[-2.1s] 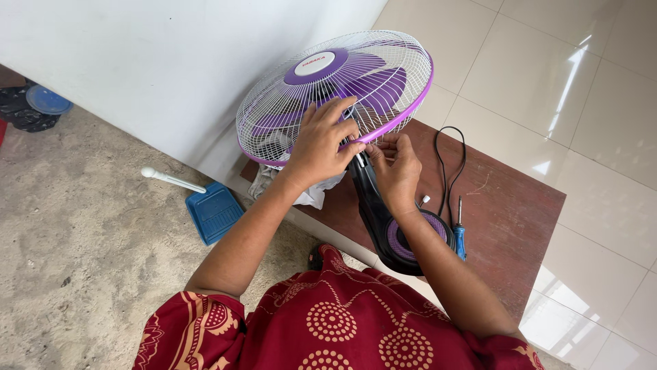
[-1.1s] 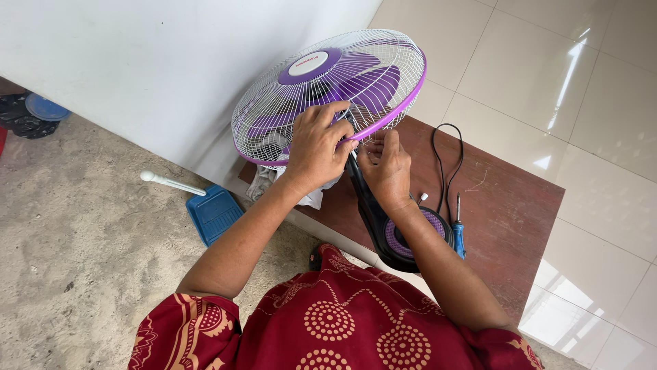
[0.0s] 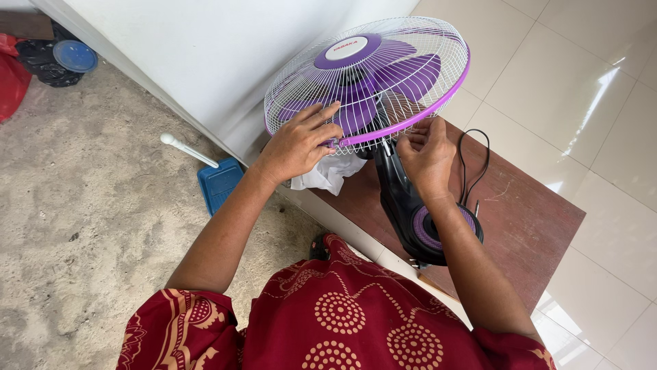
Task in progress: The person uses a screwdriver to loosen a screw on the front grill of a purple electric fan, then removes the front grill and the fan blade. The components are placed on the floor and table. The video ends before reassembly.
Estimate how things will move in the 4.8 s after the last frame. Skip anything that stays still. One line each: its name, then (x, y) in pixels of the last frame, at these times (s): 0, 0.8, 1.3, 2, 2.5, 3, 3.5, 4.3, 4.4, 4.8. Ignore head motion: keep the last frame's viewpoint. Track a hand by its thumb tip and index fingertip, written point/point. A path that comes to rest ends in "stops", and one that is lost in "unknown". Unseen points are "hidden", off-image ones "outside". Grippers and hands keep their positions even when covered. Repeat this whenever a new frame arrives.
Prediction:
white wire front grill with purple rim: (363, 76) (364, 74) (365, 76) (367, 80) (367, 75) (348, 69) (355, 64) stops
black electric fan with purple blades: (388, 154) (385, 155) (387, 156) (387, 159) (391, 155) (378, 147) (379, 148) (380, 136) stops
left hand: (335, 154)/(340, 137) (373, 143)/(364, 112) (388, 141)/(385, 120) (389, 141)/(381, 127) (359, 161)/(371, 105) (359, 150)/(360, 98) (347, 148)/(350, 92) (350, 133)/(348, 87) stops
right hand: (408, 134)/(417, 129) (409, 132)/(419, 129) (406, 134)/(417, 131) (402, 136)/(417, 132) (411, 139)/(429, 126) (402, 148)/(406, 119) (361, 132)/(360, 102) (404, 123)/(429, 90) (402, 132)/(428, 99) (395, 135)/(426, 111)

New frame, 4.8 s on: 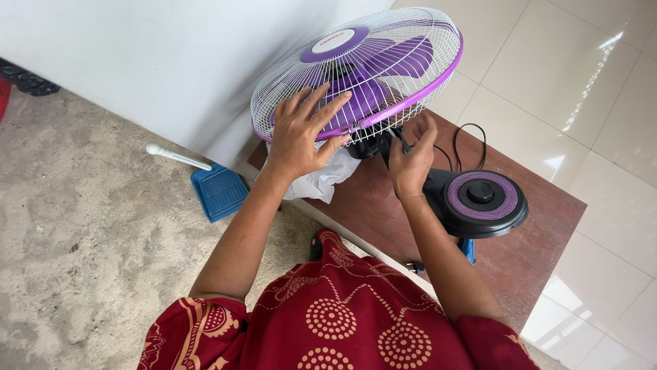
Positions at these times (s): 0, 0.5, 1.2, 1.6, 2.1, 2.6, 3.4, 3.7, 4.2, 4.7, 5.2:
white wire front grill with purple rim: (352, 69) (356, 76) (367, 91) (368, 89) (368, 91) (367, 90) (347, 85) (350, 88) (339, 84) (339, 53) (335, 13)
black electric fan with purple blades: (382, 142) (386, 145) (394, 162) stops
left hand: (350, 139)/(345, 97) (353, 140)/(348, 99) (358, 170)/(349, 139) (356, 155)/(349, 143) (358, 152)/(349, 142) (364, 150)/(349, 143) (361, 167)/(347, 138) (356, 166)/(356, 134) (328, 116)/(344, 103) (302, 88)/(313, 72) (251, 53)/(267, 24)
right hand: (395, 138)/(427, 112) (383, 155)/(403, 129) (387, 173)/(410, 156) (406, 157)/(428, 132) (385, 139)/(391, 126) (385, 135)/(389, 122) (384, 120)/(391, 122) (382, 125)/(391, 126) (421, 126)/(437, 97) (434, 118)/(434, 108) (434, 120)/(432, 112)

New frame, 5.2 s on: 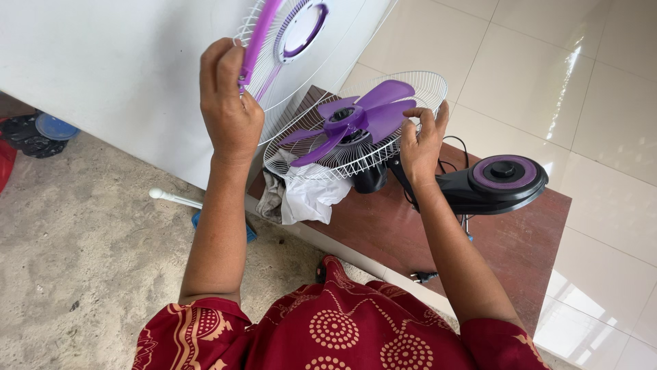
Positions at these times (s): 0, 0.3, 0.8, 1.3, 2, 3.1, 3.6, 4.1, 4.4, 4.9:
white wire front grill with purple rim: (303, 36) (331, 28) (349, 90) (352, 103) (365, 102) (350, 51) (450, 10) (563, 38) (566, 77) (592, 140)
left hand: (236, 78)/(245, 51) (245, 81)/(245, 55) (341, 130)/(345, 120) (355, 132)/(365, 126) (355, 122)/(373, 115) (367, 152)/(368, 135) (371, 147)/(370, 136) (378, 145)/(376, 136) (382, 152)/(377, 140) (390, 160)/(387, 137)
right hand: (409, 122)/(407, 115) (399, 122)/(403, 114) (389, 123)/(460, 103) (407, 112)/(430, 87) (435, 109)/(430, 85) (448, 88)/(446, 77) (509, 58)/(509, 48) (562, 97)/(562, 83) (554, 141)/(558, 125) (574, 208)/(575, 193)

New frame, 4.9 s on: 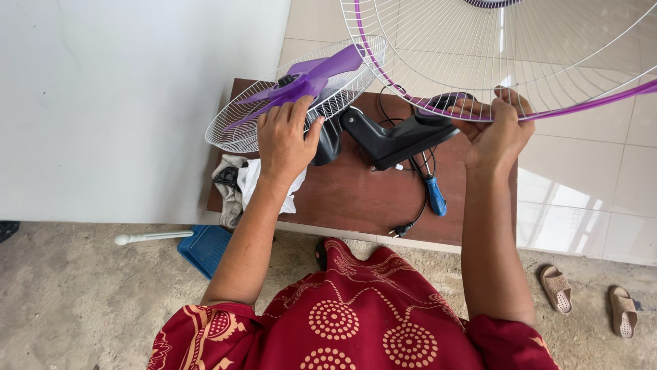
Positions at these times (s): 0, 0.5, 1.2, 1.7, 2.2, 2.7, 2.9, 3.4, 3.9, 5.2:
white wire front grill with purple rim: (495, 31) (536, 50) (638, 100) (626, 187) (611, 217) (609, 230) (625, 245) (649, 280) (607, 259) (509, 227)
left hand: (322, 120)/(309, 99) (338, 126)/(318, 95) (427, 176)/(428, 161) (477, 224)/(484, 212) (498, 250)/(505, 237) (540, 231)/(519, 223) (550, 246)/(540, 228) (569, 286)/(558, 255) (552, 282)/(534, 257) (472, 260)/(451, 245)
right hand: (501, 101)/(500, 88) (525, 132)/(522, 117) (582, 193)/(586, 176) (564, 260)/(559, 250) (561, 287)/(557, 281) (555, 300)/(547, 291) (560, 313)/(551, 302) (577, 347)/(583, 350) (582, 317)/(588, 316) (507, 260)/(494, 263)

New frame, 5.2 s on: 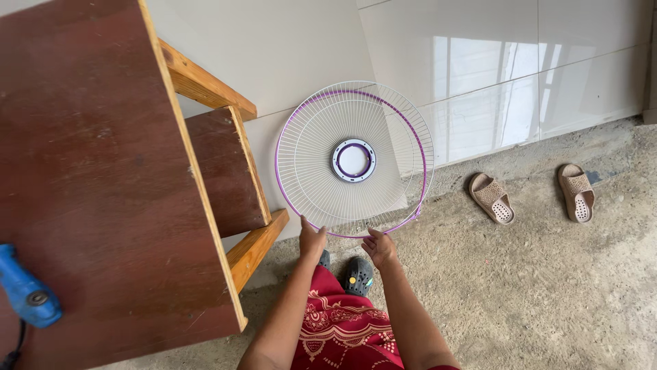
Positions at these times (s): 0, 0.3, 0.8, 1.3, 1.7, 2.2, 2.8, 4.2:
white wire front grill with purple rim: (354, 160) outside stops
left hand: (327, 222)/(298, 208) (347, 237)/(323, 212) (363, 281)/(343, 242) outside outside outside outside outside
right hand: (365, 213)/(362, 216) (375, 229)/(391, 226) (362, 263)/(367, 232) outside/(284, 329) outside outside outside outside

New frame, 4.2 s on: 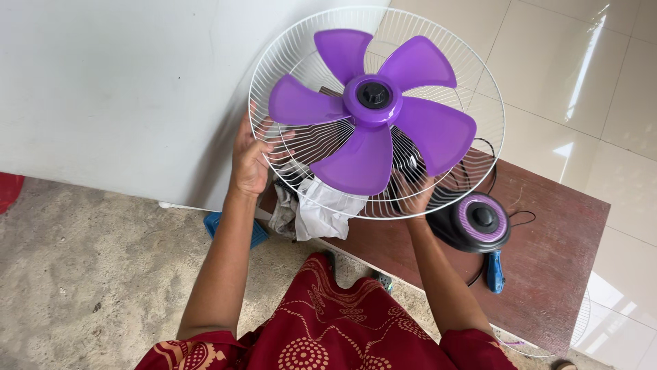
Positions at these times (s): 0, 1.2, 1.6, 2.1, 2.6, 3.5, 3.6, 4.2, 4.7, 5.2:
black electric fan with purple blades: (390, 149) (386, 157) (383, 162) (382, 158) stops
black fan blade cap: (374, 95) (374, 95) (374, 95) (374, 95) (376, 127) (373, 127) (372, 128) (370, 134) stops
left hand: (269, 147)/(255, 100) (254, 154)/(247, 94) (259, 136)/(248, 86) (261, 134)/(245, 87) (261, 138)/(244, 92) (361, 196)/(344, 129) (361, 193)/(348, 129) (352, 190)/(344, 129) stops
right hand: (397, 172)/(417, 158) (499, 162)/(492, 151) (476, 191)/(482, 173) (485, 203)/(495, 187) (370, 138)/(384, 110) (359, 136)/(374, 124) (360, 137)/(372, 123) (363, 148)/(363, 126) (365, 153)/(368, 125) (363, 148)/(368, 123)

